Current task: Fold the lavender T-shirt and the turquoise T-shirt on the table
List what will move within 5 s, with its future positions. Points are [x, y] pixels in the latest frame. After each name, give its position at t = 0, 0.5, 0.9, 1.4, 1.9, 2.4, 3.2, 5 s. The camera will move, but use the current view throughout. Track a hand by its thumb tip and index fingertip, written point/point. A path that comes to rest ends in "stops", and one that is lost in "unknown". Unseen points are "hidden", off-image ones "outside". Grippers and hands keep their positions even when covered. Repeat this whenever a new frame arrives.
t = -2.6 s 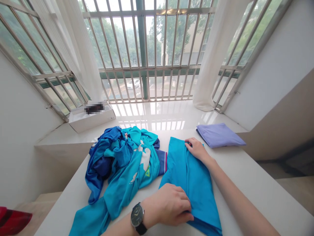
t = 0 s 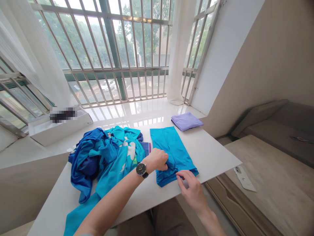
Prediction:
turquoise T-shirt: [172, 154] [170, 152] [170, 151] [171, 151] [171, 151] [171, 152] [171, 151] [176, 170]
left hand: [166, 165]/[163, 162] [164, 160]/[159, 160] [168, 172]/[162, 162] [162, 162]/[162, 158] [162, 164]/[161, 158] [161, 163]/[161, 158] [165, 171]/[165, 163] [163, 202]/[170, 186]
right hand: [179, 176]/[176, 176] [175, 165]/[174, 168] [173, 164]/[173, 166] [163, 174]/[166, 175] [161, 173]/[159, 178] [162, 171]/[162, 174] [166, 178]/[163, 173] [201, 197]/[190, 189]

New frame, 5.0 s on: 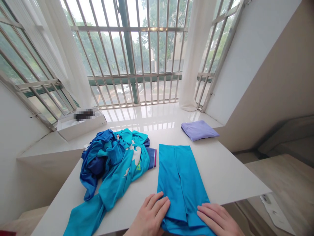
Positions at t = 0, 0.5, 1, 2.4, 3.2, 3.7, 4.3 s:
turquoise T-shirt: [181, 185] [183, 167] [181, 163] stops
left hand: [163, 219]/[172, 202] [167, 151]/[168, 152] [167, 149]/[166, 148] [161, 157]/[160, 153] [162, 152]/[162, 150] [163, 151]/[164, 150] [161, 149]/[166, 149]
right hand: [209, 225]/[196, 212] [193, 153]/[190, 153] [188, 154]/[187, 150] [187, 152]/[188, 152] stops

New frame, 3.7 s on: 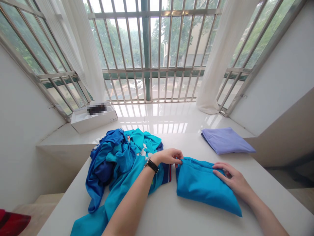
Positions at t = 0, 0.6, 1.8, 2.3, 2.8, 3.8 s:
left hand: [182, 164]/[183, 163] [178, 161]/[184, 161] [177, 160]/[180, 160] [183, 159]/[181, 162] [182, 162]/[180, 162] [194, 167]/[183, 160]

